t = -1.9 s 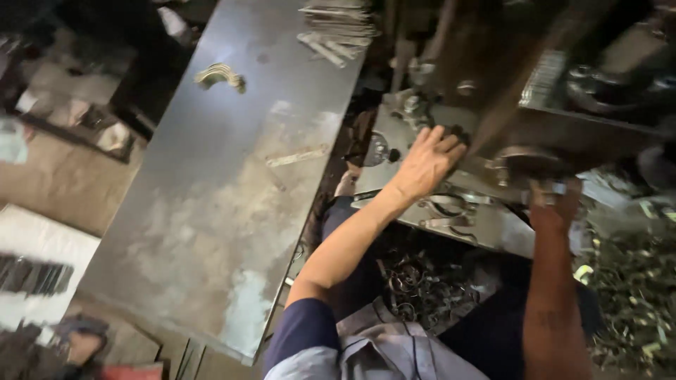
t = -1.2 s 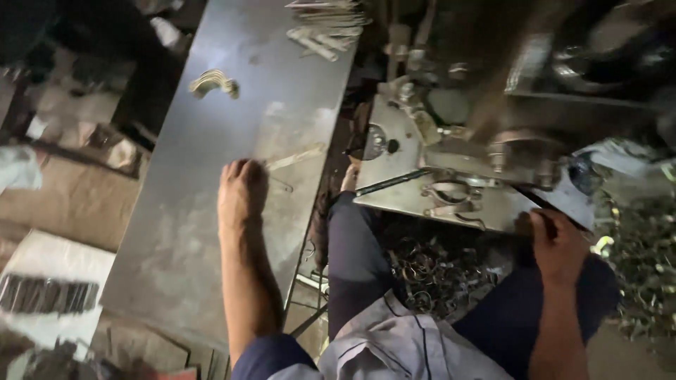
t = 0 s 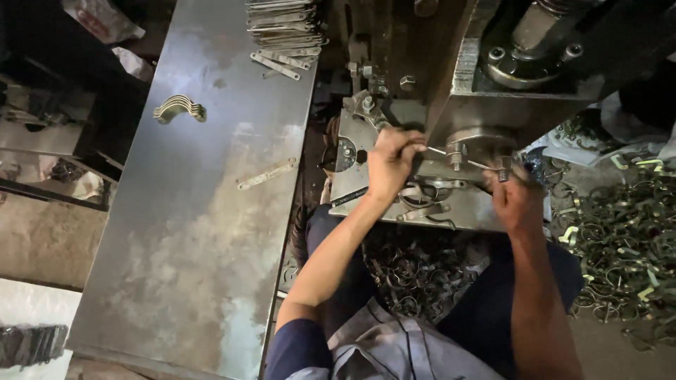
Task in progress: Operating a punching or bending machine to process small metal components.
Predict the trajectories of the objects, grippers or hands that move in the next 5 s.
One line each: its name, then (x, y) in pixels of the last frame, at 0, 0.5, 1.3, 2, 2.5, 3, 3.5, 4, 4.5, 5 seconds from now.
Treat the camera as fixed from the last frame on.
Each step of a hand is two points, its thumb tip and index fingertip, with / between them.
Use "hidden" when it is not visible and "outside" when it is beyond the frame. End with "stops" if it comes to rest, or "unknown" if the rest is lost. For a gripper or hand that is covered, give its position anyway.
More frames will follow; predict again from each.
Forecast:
flat metal strip with end holes: (267, 174) (267, 174) (269, 174) (410, 177) hidden hidden hidden hidden hidden hidden
flat metal strip with end holes: hidden hidden hidden (262, 171) (262, 171) (262, 171) (264, 165) (279, 170) (419, 162) hidden
left hand: (415, 148)/(418, 135) (409, 159)/(417, 142) (258, 189)/(251, 178) (386, 157)/(386, 141) (411, 153)/(419, 136) (304, 175)/(309, 158) (251, 175)/(246, 171) (259, 157)/(259, 142) (396, 146)/(394, 128) (415, 152)/(424, 133)
right hand: (485, 177)/(480, 171) (497, 161)/(516, 144) (499, 219)/(505, 216) (442, 184)/(446, 176) (495, 156)/(503, 157) (516, 196)/(512, 197) (492, 208)/(497, 206) (470, 208)/(471, 199) (454, 182)/(448, 169) (509, 156)/(512, 162)

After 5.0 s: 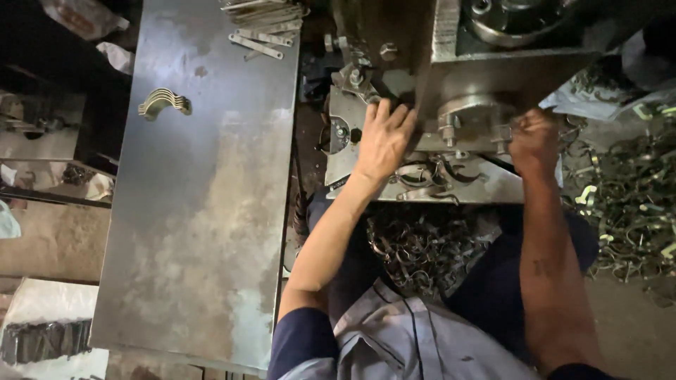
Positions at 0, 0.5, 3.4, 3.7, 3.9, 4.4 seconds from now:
bunch of flat metal strips: (264, 23) (264, 23) (203, 50) (232, 84) (238, 77) (241, 79)
left hand: (406, 127)/(414, 105) (325, 148)/(325, 126) (266, 69)/(233, 32) (272, 58)/(238, 26) (276, 54)/(243, 25) (260, 82)/(233, 46)
right hand: (511, 119)/(514, 125) (540, 157)/(538, 154) unknown

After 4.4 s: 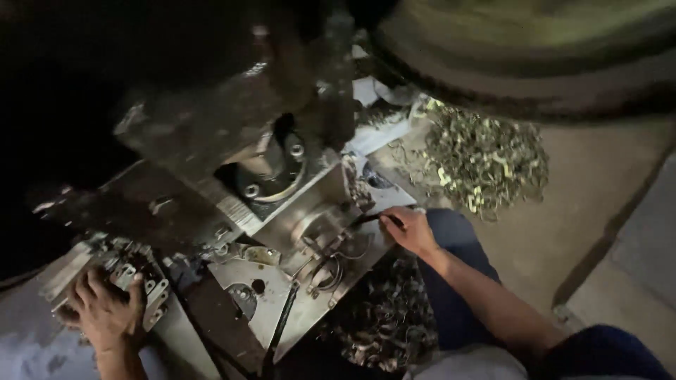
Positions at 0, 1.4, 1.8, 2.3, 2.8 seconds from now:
bunch of flat metal strips: (111, 296) (138, 310) (153, 301) (135, 319) (135, 330)
left hand: (138, 276)/(92, 266) (131, 232)/(81, 227) (149, 241)/(117, 225) (173, 252)/(145, 236) (182, 258)/(151, 247)
right hand: (385, 216)/(385, 211) (403, 185)/(409, 180) (403, 183)/(410, 179) (399, 186)/(403, 185) (398, 188)/(402, 185)

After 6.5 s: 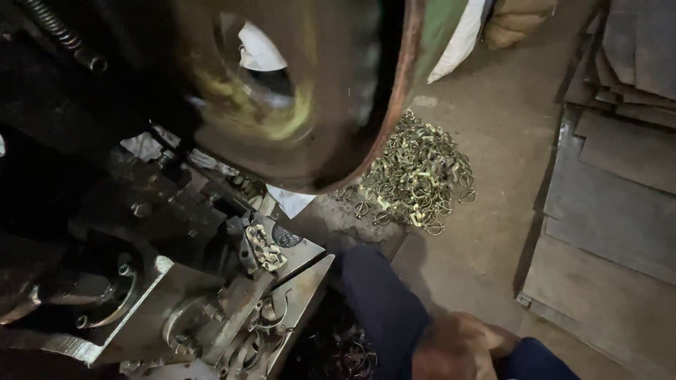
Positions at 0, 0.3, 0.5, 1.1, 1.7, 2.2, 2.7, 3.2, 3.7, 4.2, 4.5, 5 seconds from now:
flat metal strip with end holes: hidden hidden hidden (261, 369) (312, 360) (316, 363) (313, 362) (316, 366) (263, 297) hidden hidden hidden
bunch of curved metal clamps: (257, 336) (257, 336) (257, 336) (257, 336) (234, 331) (246, 324) hidden hidden hidden hidden hidden hidden
curved metal clamp: hidden hidden hidden hidden hidden hidden (239, 281) (256, 297) hidden hidden hidden hidden
right hand: (559, 357)/(549, 350) (477, 267)/(468, 264) (441, 271)/(434, 269) (283, 314)/(270, 304) (241, 316)/(227, 308) (254, 344)/(224, 323) (285, 305)/(274, 300) (277, 281)/(265, 282) (291, 284)/(281, 282) (249, 226)/(249, 221) (265, 237)/(262, 232) (223, 277)/(215, 263)

